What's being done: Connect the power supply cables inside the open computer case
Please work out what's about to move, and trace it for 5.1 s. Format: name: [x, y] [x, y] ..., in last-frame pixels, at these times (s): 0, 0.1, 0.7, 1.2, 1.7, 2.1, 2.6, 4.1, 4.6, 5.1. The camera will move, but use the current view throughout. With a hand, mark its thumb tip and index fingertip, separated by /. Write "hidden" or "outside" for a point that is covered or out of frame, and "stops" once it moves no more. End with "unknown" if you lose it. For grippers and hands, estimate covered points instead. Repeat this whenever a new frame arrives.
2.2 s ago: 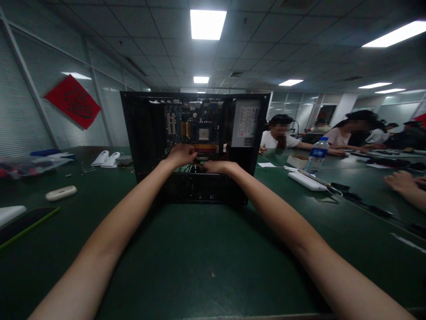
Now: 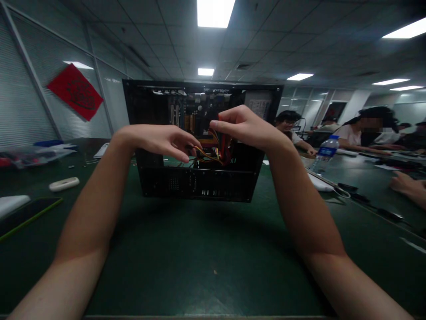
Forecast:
multicolored power cable bundle with wide black connector: [220, 145] [224, 146] [214, 151] [215, 146] [217, 144] [215, 143] [215, 145] [205, 153] [198, 158] [197, 159]
left hand: [189, 158]/[199, 149] [190, 159]/[197, 154] [201, 154]/[204, 149] [207, 149]/[216, 128] [207, 147]/[221, 117] [207, 144]/[219, 119] [206, 148]/[217, 123] [198, 148]/[202, 137] [198, 155]/[193, 162] [196, 163]/[193, 167]
right hand: [206, 128]/[221, 138] [211, 129]/[225, 138] [211, 143]/[210, 142] [215, 136]/[213, 135] [214, 132]/[209, 133] [211, 131]/[205, 132] [210, 133]/[201, 120] [202, 143]/[194, 142] [203, 155]/[202, 151] [203, 156]/[202, 154]

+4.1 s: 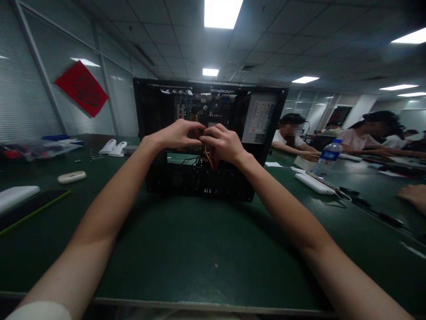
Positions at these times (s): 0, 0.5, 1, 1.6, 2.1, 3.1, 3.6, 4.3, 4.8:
multicolored power cable bundle with wide black connector: [210, 152] [202, 156] stops
left hand: [203, 146]/[207, 136] [203, 154]/[197, 160] [201, 161]/[197, 165] stops
right hand: [207, 142]/[199, 141] [207, 154]/[206, 150] stops

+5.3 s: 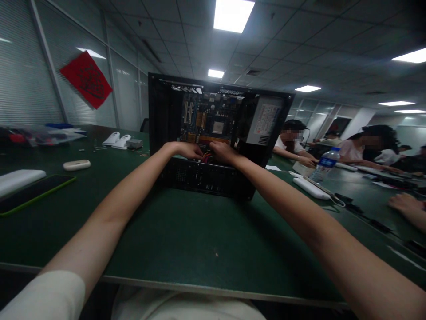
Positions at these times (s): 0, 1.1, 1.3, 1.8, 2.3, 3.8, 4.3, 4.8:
right hand: [211, 153]/[210, 150] [210, 153]/[209, 149] [213, 153]/[213, 149] [214, 152]/[215, 151] [214, 153]/[213, 150] [200, 159]/[206, 162] [199, 161]/[206, 164] [205, 161]/[205, 165]

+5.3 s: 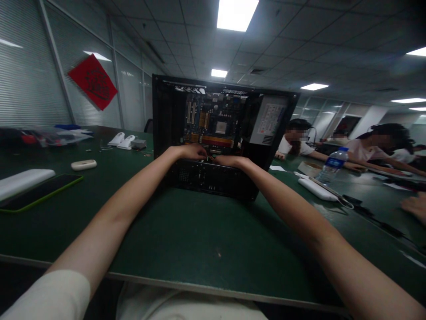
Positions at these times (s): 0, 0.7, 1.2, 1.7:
red power cable with small black connector: hidden [223, 156] [224, 146] [220, 130]
left hand: [205, 158]/[207, 159] [217, 157]/[216, 157] [220, 143]/[220, 144] [217, 125]/[208, 125]

